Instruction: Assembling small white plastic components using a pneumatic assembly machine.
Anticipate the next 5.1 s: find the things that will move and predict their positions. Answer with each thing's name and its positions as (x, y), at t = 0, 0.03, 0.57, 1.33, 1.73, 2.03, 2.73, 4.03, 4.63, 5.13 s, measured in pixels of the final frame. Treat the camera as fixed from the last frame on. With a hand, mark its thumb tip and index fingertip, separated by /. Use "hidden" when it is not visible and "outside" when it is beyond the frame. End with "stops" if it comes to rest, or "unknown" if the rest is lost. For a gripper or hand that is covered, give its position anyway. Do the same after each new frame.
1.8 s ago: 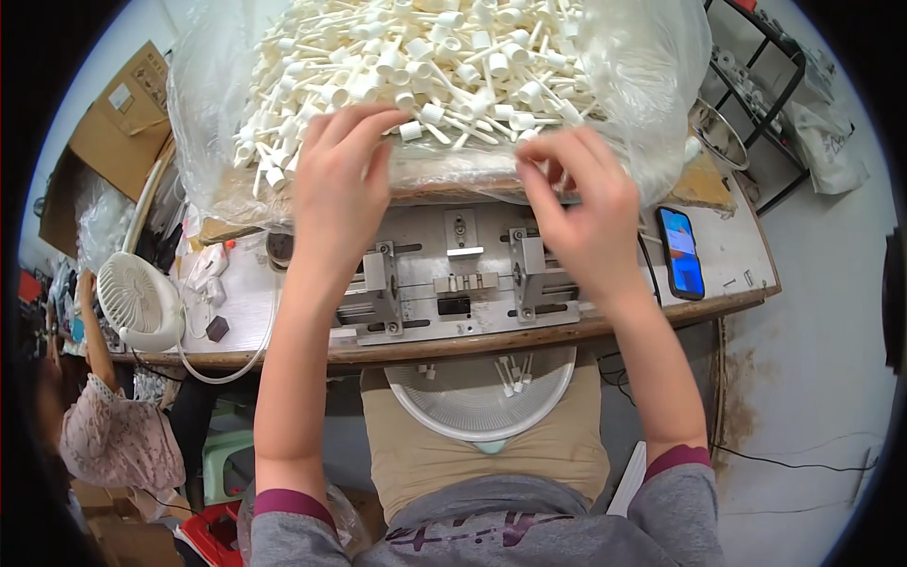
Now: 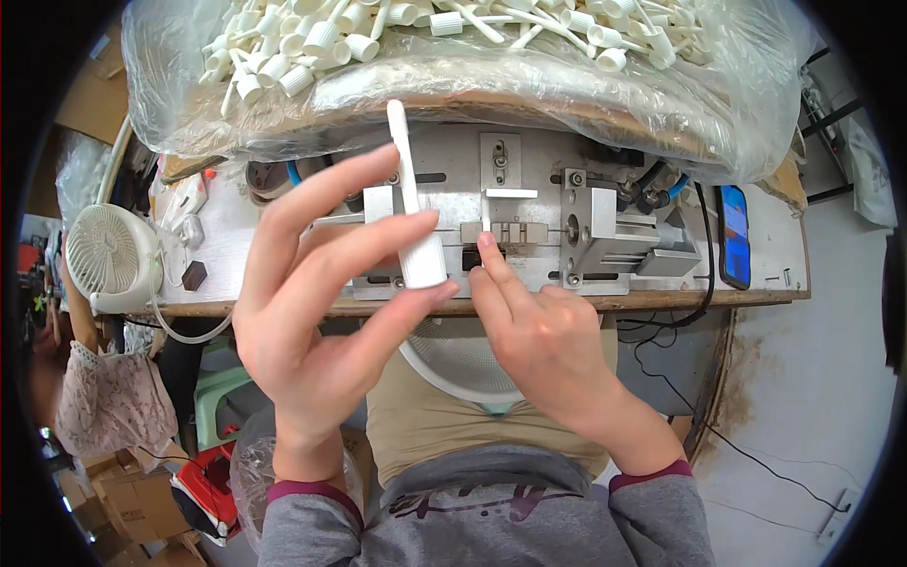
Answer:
white plastic cap with stem: (486, 227) (486, 227) (484, 276) hidden hidden hidden hidden hidden hidden hidden
white plastic cap with stem: (412, 206) (414, 210) (464, 282) (487, 230) (487, 302) hidden hidden hidden hidden hidden
white plastic cap with stem: hidden hidden hidden (605, 71) (511, 273) (487, 231) hidden hidden hidden hidden
white plastic cap with stem: hidden hidden hidden hidden (324, 32) (330, 32) (481, 268) hidden hidden hidden
white plastic cap with stem: hidden hidden hidden hidden hidden hidden hidden (491, 220) (486, 233) (483, 272)
white plastic cap with stem: hidden hidden hidden hidden hidden hidden hidden hidden (615, 42) (572, 208)
left hand: (426, 286)/(413, 210) (428, 293)/(415, 220) (463, 337)/(465, 299) (476, 310)/(487, 281) (333, 59)/(313, 13) (346, 53)/(316, 20) (471, 326)/(482, 290) (495, 294)/(498, 245) (485, 307)/(490, 277) (504, 109)/(515, 81)
right hand: (502, 305)/(491, 277) (501, 304)/(490, 277) (614, 67)/(630, 39) (601, 106)/(603, 66) (526, 322)/(519, 294) (506, 305)/(498, 282) (623, 50)/(645, 32) (593, 94)/(583, 79) (623, 33)/(621, 42) (570, 272)/(583, 222)

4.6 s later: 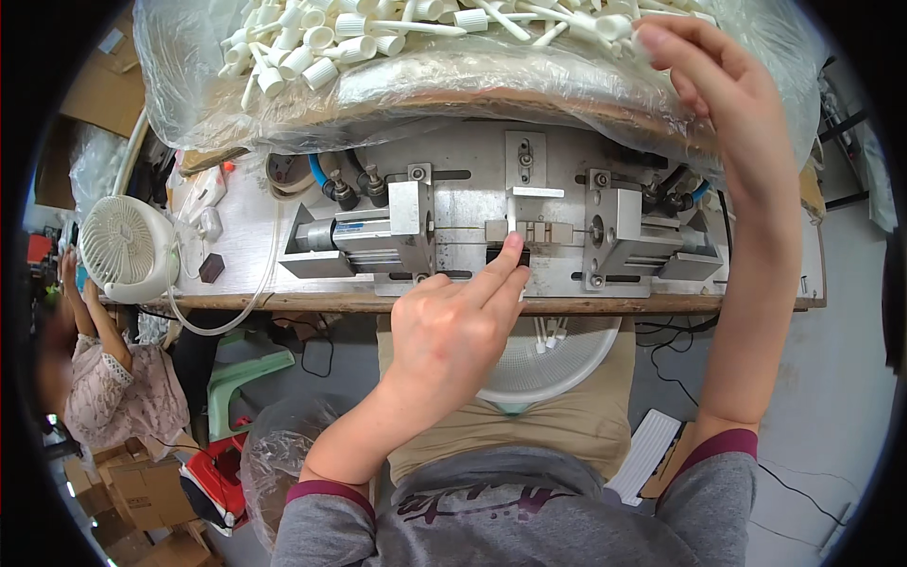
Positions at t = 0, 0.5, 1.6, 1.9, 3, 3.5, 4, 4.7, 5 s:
white plastic cap with stem: (512, 231) (511, 271) hidden hidden hidden hidden hidden hidden hidden
white plastic cap with stem: (642, 43) (601, 209) (516, 251) hidden hidden hidden hidden hidden hidden
white plastic cap with stem: hidden hidden (501, 257) (512, 242) hidden hidden hidden hidden hidden
white plastic cap with stem: hidden hidden hidden hidden (514, 223) (524, 270) hidden hidden hidden
white plastic cap with stem: hidden hidden hidden hidden hidden outside (499, 274) (512, 236) (493, 320)
white plastic cap with stem: hidden hidden hidden hidden hidden (548, 30) (543, 46) (597, 191) (521, 259)
left hand: (508, 306)/(514, 276) (535, 108)/(547, 79) (496, 329)/(504, 275) (505, 315)/(514, 283) (492, 8)/(496, 5) outside (502, 328)/(506, 295) (505, 303)/(513, 260) (353, 51)/(369, 15)
right hand: (651, 35)/(648, 43) (598, 274)/(613, 224) (598, 162)/(604, 116) (569, 48)/(627, 51) (511, 303)/(520, 285) (539, 187)/(569, 153) (513, 71)/(536, 52) (574, 264)/(595, 219) (532, 315)/(531, 288)

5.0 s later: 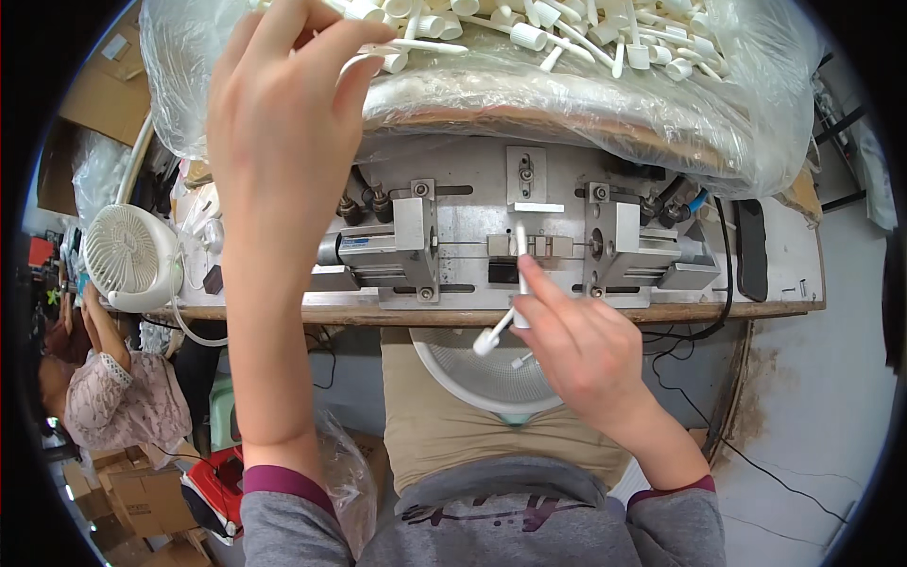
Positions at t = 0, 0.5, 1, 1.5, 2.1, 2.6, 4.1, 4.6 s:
white plastic cap with stem: (522, 272) (515, 238) hidden hidden hidden hidden hidden hidden
white plastic cap with stem: hidden outside (503, 275) (514, 245) (491, 355) hidden hidden hidden
white plastic cap with stem: (541, 40) (541, 40) (519, 33) (566, 93) (514, 262) (513, 248) hidden hidden
white plastic cap with stem: hidden hidden hidden hidden hidden (574, 4) (514, 245) (470, 324)
white plastic cap with stem: hidden hidden hidden hidden hidden hidden (609, 105) (521, 288)
left hand: (357, 68)/(372, 33) (427, 40)/(416, 6) (501, 329)/(514, 293) (501, 320)/(515, 287) (493, 49)/(500, 31) (546, 10)/(539, 10) (502, 320)/(515, 291) (473, 380)/(463, 336)
right hand: (533, 327)/(532, 300) (524, 315)/(520, 292) (519, 40)/(546, 27) (551, 128)/(549, 103) (529, 323)/(523, 299) (518, 317)/(514, 286) (590, 156)/(611, 100) (519, 332)/(522, 306)

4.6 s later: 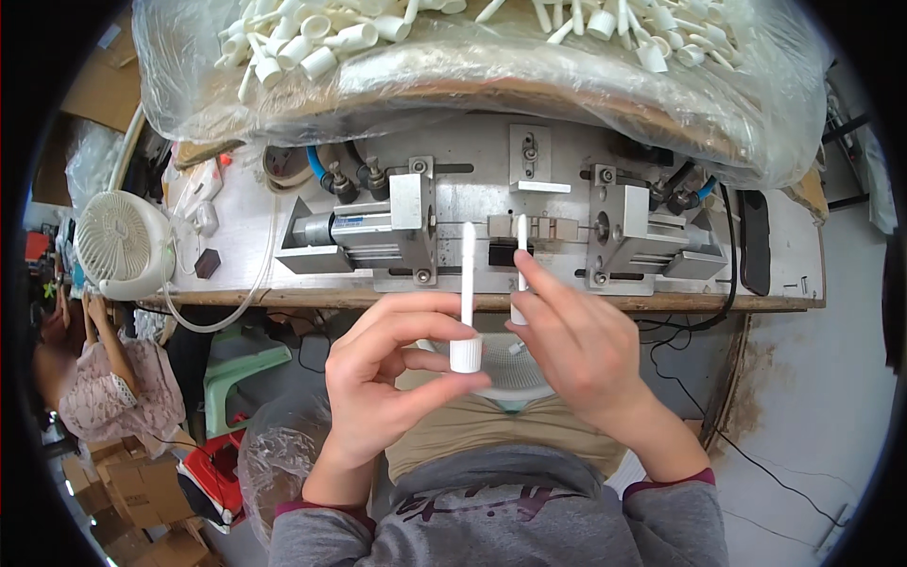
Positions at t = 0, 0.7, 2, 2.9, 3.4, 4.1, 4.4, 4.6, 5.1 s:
white plastic cap with stem: (466, 309) (461, 316) hidden (526, 370) (531, 283) (518, 227) (516, 222) (517, 222) (501, 318)
white plastic cap with stem: (520, 272) (513, 226) hidden hidden hidden hidden hidden hidden hidden
white plastic cap with stem: hidden hidden hidden hidden hidden (660, 37) (657, 31) (659, 72) (519, 254)
left hand: (469, 367)/(460, 321) (441, 301)/(434, 323) (499, 314)/(466, 355) (495, 312)/(468, 366) (494, 301)/(513, 259) (506, 308)/(518, 275) (499, 302)/(510, 274) (506, 299)/(518, 271) outside
right hand: (517, 317)/(522, 291) (517, 303)/(516, 276) (507, 373)/(506, 370) (522, 377)/(539, 356) (587, 273)/(571, 292) (661, 38)/(669, 31) (644, 60)/(651, 50) (641, 92)/(645, 72) (532, 308)/(530, 289)

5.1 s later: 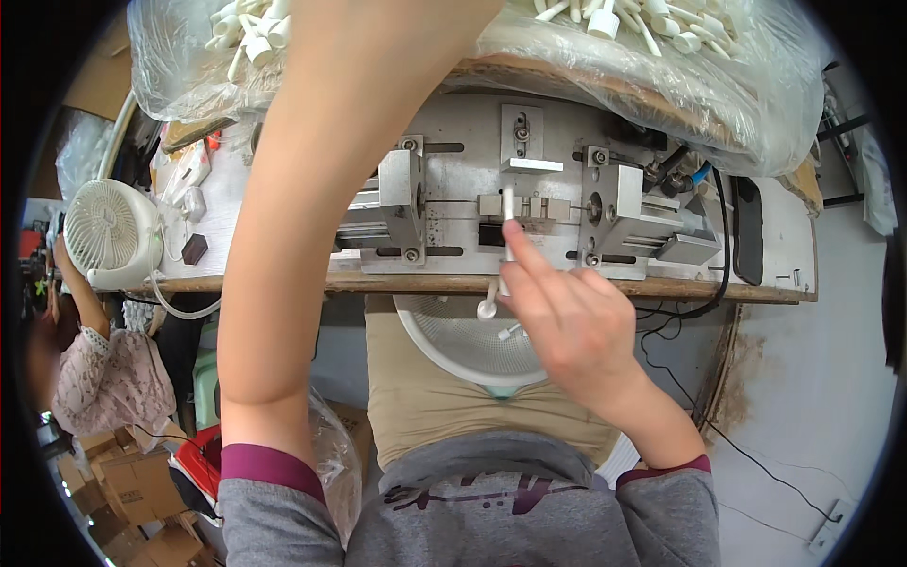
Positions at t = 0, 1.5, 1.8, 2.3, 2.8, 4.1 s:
white plastic cap with stem: hidden (607, 14) (629, 58) (502, 235) (505, 199) hidden
white plastic cap with stem: hidden hidden (530, 30) (547, 35) (483, 163) hidden
left hand: outside (492, 283)/(509, 247) (522, 237)/(529, 191) (567, 63)/(567, 10) (470, 248)/(486, 173) (538, 260)/(545, 184)
right hand: (522, 289)/(520, 269) (586, 7)/(598, 7) (598, 100)/(606, 60) (508, 292)/(510, 265) (509, 277)/(512, 260) (605, 103)/(585, 113)

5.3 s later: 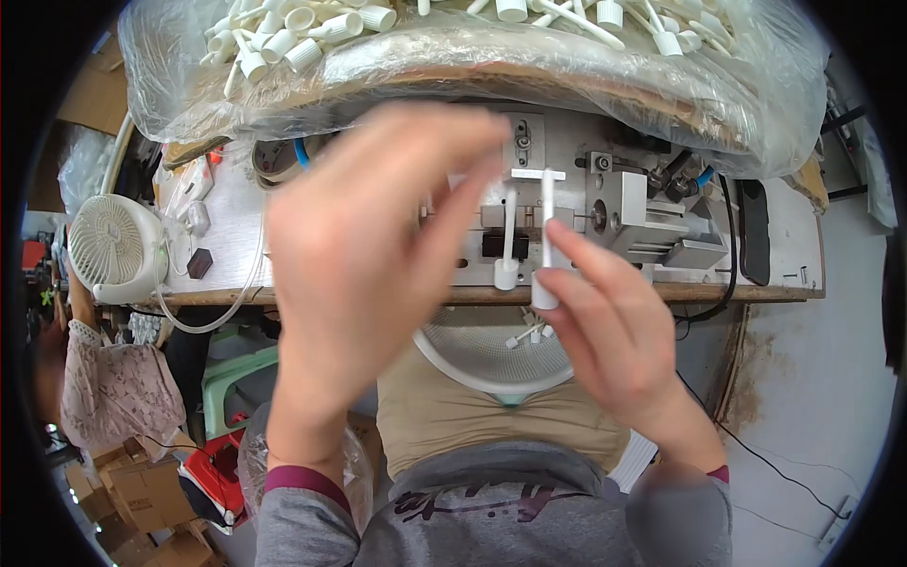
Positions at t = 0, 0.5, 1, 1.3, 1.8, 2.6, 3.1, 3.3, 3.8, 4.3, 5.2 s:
white plastic cap with stem: (547, 244) (505, 218) (497, 275) hidden hidden hidden hidden hidden hidden hidden hidden
white plastic cap with stem: hidden hidden (501, 138) (505, 253) (506, 215) hidden hidden hidden hidden hidden hidden
white plastic cap with stem: hidden hidden (534, 1) (515, 11) (598, 78) (500, 211) (507, 298) hidden hidden hidden hidden
white plastic cap with stem: hidden hidden hidden hidden hidden hidden (515, 115) (510, 241) (506, 216) (497, 273) hidden
white plastic cap with stem: hidden hidden hidden hidden hidden hidden (612, 1) (597, 3) (563, 11) (530, 252) hidden
left hand: (488, 172)/(491, 129) (529, 11)/outside (495, 213)/(505, 140) (499, 310)/(510, 278) (499, 295)/(504, 262) outside (520, 197)/(558, 113) (499, 310)/(516, 262) (481, 304)/(503, 259) (496, 55)/(510, 17) (509, 296)/(535, 240)
right hand: (552, 298)/(552, 266) (514, 292)/(516, 273) (560, 54)/(583, 35) (486, 19)/(551, 28) (590, 147)/(597, 90) (519, 294)/(512, 269) (624, 48)/(640, 24) (581, 11)/outside (586, 35)/(592, 16) (534, 307)/(528, 276) (680, 46)/(684, 23)

